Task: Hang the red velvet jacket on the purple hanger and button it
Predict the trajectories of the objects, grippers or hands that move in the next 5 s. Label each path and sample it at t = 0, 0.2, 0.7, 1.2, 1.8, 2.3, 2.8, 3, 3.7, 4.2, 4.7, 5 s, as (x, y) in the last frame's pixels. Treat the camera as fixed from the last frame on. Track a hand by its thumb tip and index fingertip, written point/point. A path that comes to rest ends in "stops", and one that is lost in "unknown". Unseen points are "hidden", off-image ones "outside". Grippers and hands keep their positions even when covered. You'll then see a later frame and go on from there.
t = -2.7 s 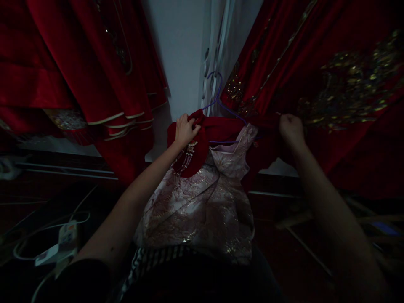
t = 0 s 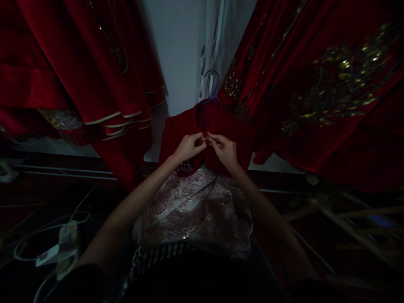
left hand: (205, 144)/(203, 145) (205, 144)/(205, 145) (206, 143)/(206, 145) (207, 145)/(208, 146) (219, 165)/(218, 154) (204, 155)/(202, 157) (187, 151)/(180, 147) (186, 150)/(181, 147) (187, 150)/(186, 148) (186, 151)/(185, 149) (195, 167)/(193, 161) (190, 165)/(178, 155)
right hand: (211, 141)/(207, 135) (210, 142)/(208, 134) (208, 142)/(207, 134) (209, 142)/(210, 134) (224, 151)/(221, 148) (215, 160)/(215, 157) (208, 164)/(218, 156) (203, 157)/(214, 148) (189, 149)/(188, 146) (189, 148)/(188, 147) (207, 162)/(204, 161) (208, 165)/(207, 163)

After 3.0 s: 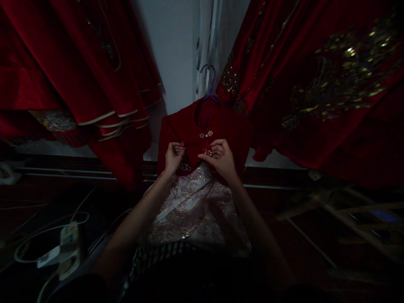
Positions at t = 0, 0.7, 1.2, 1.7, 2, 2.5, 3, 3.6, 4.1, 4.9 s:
left hand: (184, 149)/(179, 146) (184, 149)/(184, 146) (184, 150)/(183, 148) (194, 166)/(192, 159) (188, 164)/(176, 154) (188, 164)/(185, 154) (191, 159)/(186, 148) (192, 167)/(186, 153) (190, 171)/(184, 170) (193, 173)/(192, 168)
right hand: (201, 156)/(212, 147) (187, 148)/(185, 145) (187, 146)/(186, 145) (205, 160)/(202, 160) (207, 163)/(206, 161) (204, 169)/(206, 166) (215, 167)/(216, 165) (219, 160)/(219, 159) (205, 174)/(205, 174) (197, 171)/(197, 169)

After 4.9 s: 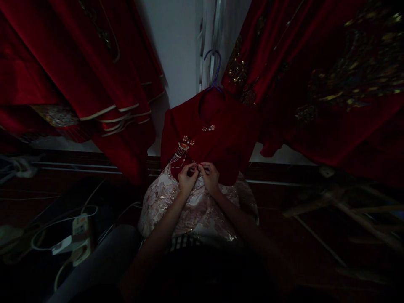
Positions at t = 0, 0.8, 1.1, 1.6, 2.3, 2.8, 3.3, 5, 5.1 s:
left hand: (197, 168)/(196, 164) (196, 169)/(196, 165) (194, 170)/(193, 166) (197, 168)/(197, 165) (197, 169)/(197, 166) (197, 168)/(196, 167) (190, 142)/(191, 142) (202, 121)/(203, 107) (198, 120)/(198, 104)
right hand: (201, 166)/(201, 165) (200, 167)/(201, 163) (205, 171)/(205, 167) (204, 168)/(202, 163) (202, 169)/(201, 164) (201, 171)/(199, 164) (206, 168)/(205, 163) (207, 120)/(211, 115) (205, 116)/(213, 113)

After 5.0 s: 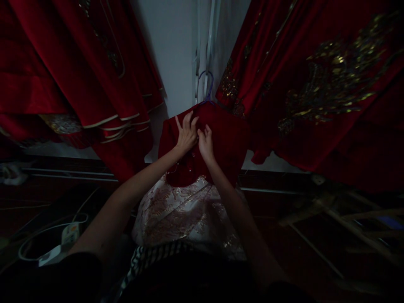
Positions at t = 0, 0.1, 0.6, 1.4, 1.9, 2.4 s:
red velvet jacket: (206, 141) (205, 141) (207, 124) (169, 176) stops
pink brocade dress: (194, 210) (194, 210) (194, 210) (199, 198) stops
left hand: (197, 130)/(198, 118) (194, 129)/(194, 115) (168, 120)/(168, 117) (188, 174)/(178, 170) (182, 123)/(181, 123) (170, 132)/(169, 134)
right hand: (201, 130)/(206, 125) (200, 126)/(208, 124) (237, 120)/(239, 126) (242, 123)/(241, 122) (243, 121)/(241, 122) (261, 133)/(257, 134)

